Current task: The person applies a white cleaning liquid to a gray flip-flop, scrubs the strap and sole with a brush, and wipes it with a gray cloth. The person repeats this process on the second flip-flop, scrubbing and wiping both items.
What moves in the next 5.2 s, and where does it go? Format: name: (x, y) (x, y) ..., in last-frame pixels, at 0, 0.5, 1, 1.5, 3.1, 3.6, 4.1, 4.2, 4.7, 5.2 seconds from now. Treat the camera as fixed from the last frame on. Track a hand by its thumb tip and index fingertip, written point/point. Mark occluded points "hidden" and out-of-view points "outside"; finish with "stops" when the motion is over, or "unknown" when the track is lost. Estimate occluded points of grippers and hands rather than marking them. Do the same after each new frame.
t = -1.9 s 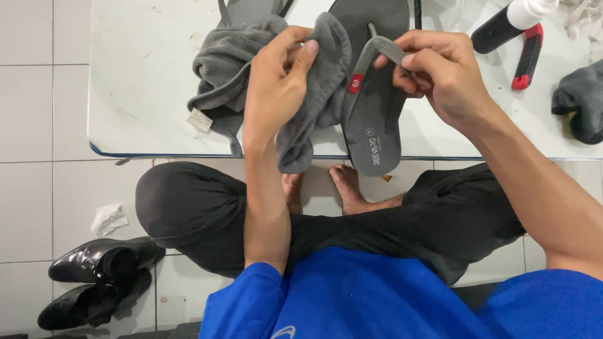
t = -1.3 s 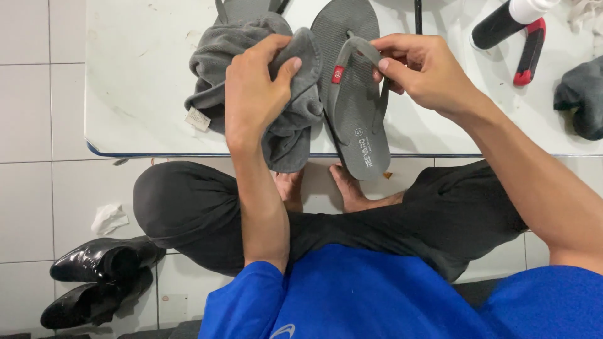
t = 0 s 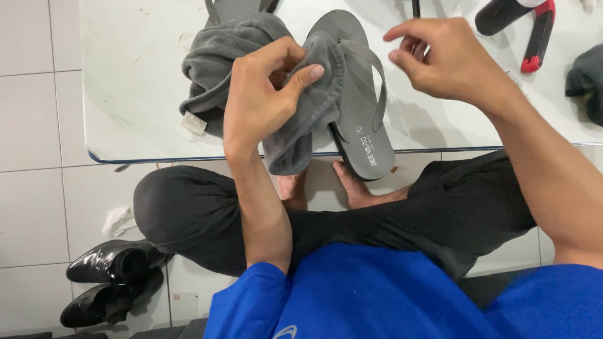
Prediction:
gray flip-flop with red logo: (353, 94) (359, 94) (359, 90) (353, 94) (360, 87) (357, 88) (357, 88) (360, 90) (369, 93) (370, 94)
black foam bottle with white pump: (507, 11) (507, 11) (515, 18) (523, 24) (399, 79) outside (493, 1) stops
thin black brush: (416, 8) (416, 8) (416, 8) (416, 8) (416, 8) (416, 8) (416, 8) (416, 8) (440, 38) (439, 18)
left hand: (322, 72)/(307, 71) (332, 80)/(327, 72) (306, 41)/outside (381, 71)/(368, 63) (368, 75)/(358, 46) (369, 91)/(362, 48) (349, 66)/(357, 47) (349, 64)/(365, 47) (355, 53)/(385, 53) (354, 54)/(385, 55)
right hand: (399, 57)/(390, 40) (370, 90)/(380, 83) unknown

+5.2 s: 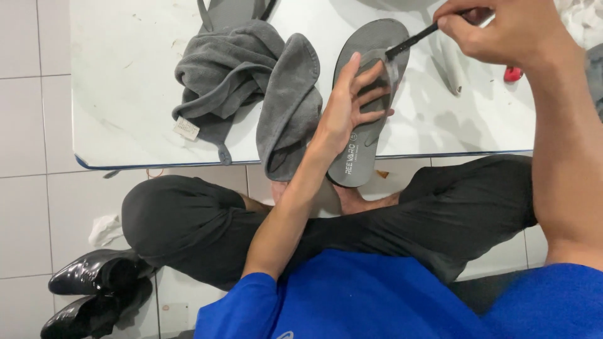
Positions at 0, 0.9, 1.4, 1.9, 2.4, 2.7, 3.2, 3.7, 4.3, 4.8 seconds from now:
thin black brush: (433, 28) (410, 80) (407, 96) (401, 96) (436, 35) (422, 73) (415, 86) (413, 84) (404, 91) (398, 106)
left hand: (352, 63)/(383, 64) (359, 62)/(385, 70) (360, 65)/(393, 63) (358, 62)/(395, 65) (364, 65)/(391, 82) (369, 64)/(386, 76) (368, 63)/(387, 78) (358, 61)/(378, 73) (347, 58)/(384, 61) (355, 58)/(391, 79)
right hand: (447, 26)/(442, 19) (430, 67)/(422, 60) (430, 82)/(418, 74) (426, 79)/(416, 71) (455, 31)/(452, 25) (439, 60)/(432, 51) (431, 75)/(423, 63) (428, 76)/(421, 71) (423, 83)/(416, 80) (428, 82)/(415, 82)

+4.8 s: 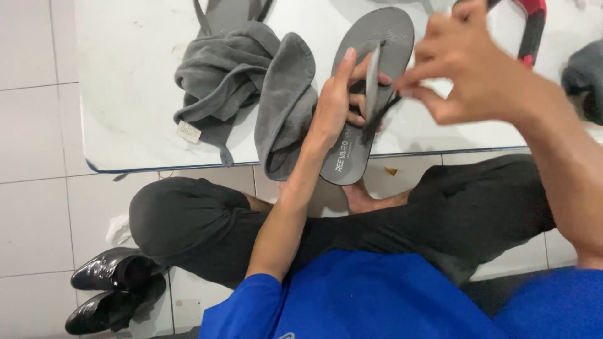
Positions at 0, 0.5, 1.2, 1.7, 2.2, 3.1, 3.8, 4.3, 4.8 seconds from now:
gray flip-flop with red logo: (366, 94) (360, 93) (356, 92) (360, 95) (360, 91) (359, 91) (355, 94) stops
large gray cloth with white tag: (249, 94) (249, 94) (249, 94) (249, 94) (249, 94) (249, 94) (249, 94) (228, 90) (295, 95)
thin black brush: (394, 99) (387, 107) (403, 79) (413, 59) (416, 50) (419, 33) (398, 21) (433, 11) outside
left hand: (344, 53)/(386, 71) (345, 54)/(383, 77) (341, 55)/(374, 53) (351, 57)/(371, 61) (351, 56)/(372, 57) (346, 53)/(381, 73) (382, 92)/(386, 83) (299, 74)/(279, 12) (408, 56)/outside
right hand: (426, 72)/(412, 72) (405, 85)/(400, 92) unknown

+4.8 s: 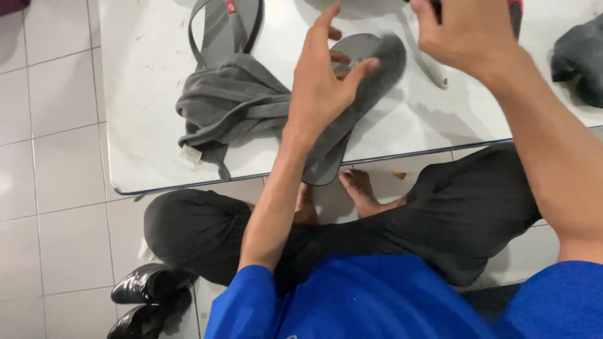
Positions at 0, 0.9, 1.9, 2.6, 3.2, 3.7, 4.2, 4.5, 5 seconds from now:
gray flip-flop with red logo: (351, 108) (346, 105) (338, 108) (341, 104) (343, 103) (343, 103) (337, 109) (347, 105) (339, 106)
large gray cloth with white tag: (269, 111) (274, 110) (276, 117) (278, 114) (272, 110) (258, 103) (293, 115) (288, 118) (285, 118)
thin black brush: (435, 8) (364, 17) (381, 75) (376, 73) (371, 64) (391, 16) (421, 13) (364, 43) (370, 37)
left hand: (376, 66)/(336, 10) (367, 82)/(339, 56) (325, 59)/(336, 77) (343, 85)/(344, 83) (324, 64)/(322, 63) (284, 51)/(285, 42) (340, 93)/(338, 86) (354, 104)/(338, 96) (337, 87)/(332, 77)
right hand: (422, 2)/(425, 1) (384, 35)/(376, 29) (402, 73)/(389, 67) (398, 57)/(391, 66) (390, 57)/(382, 65) (387, 34)/(401, 23) (412, 43)/(421, 47) (361, 56)/(377, 36) (367, 65)/(364, 51)

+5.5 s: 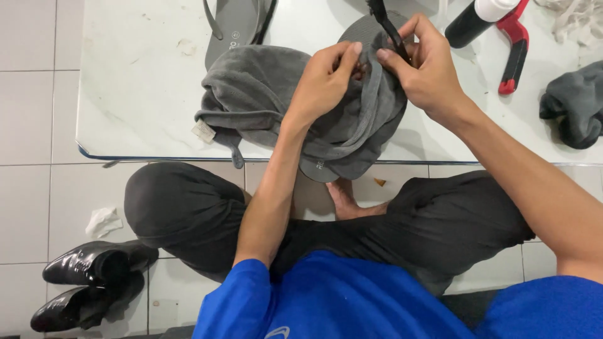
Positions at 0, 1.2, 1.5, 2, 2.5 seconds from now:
gray flip-flop with red logo: (356, 98) (344, 59) (349, 86) (346, 94) (346, 94)
large gray cloth with white tag: (303, 105) (293, 105) (310, 101) (238, 73) (273, 88)
thin black brush: (394, 36) (370, 89) (456, 38) (427, 25) (402, 15)
left hand: (361, 49)/(362, 71) (328, 31)/(338, 42) (339, 49)/(344, 44) (164, 19)/outside (350, 50)/(344, 43)
right hand: (381, 55)/(397, 42) (373, 101)/(381, 95) (421, 77)/(444, 54) outside/(413, 25) (419, 35)/(413, 18)

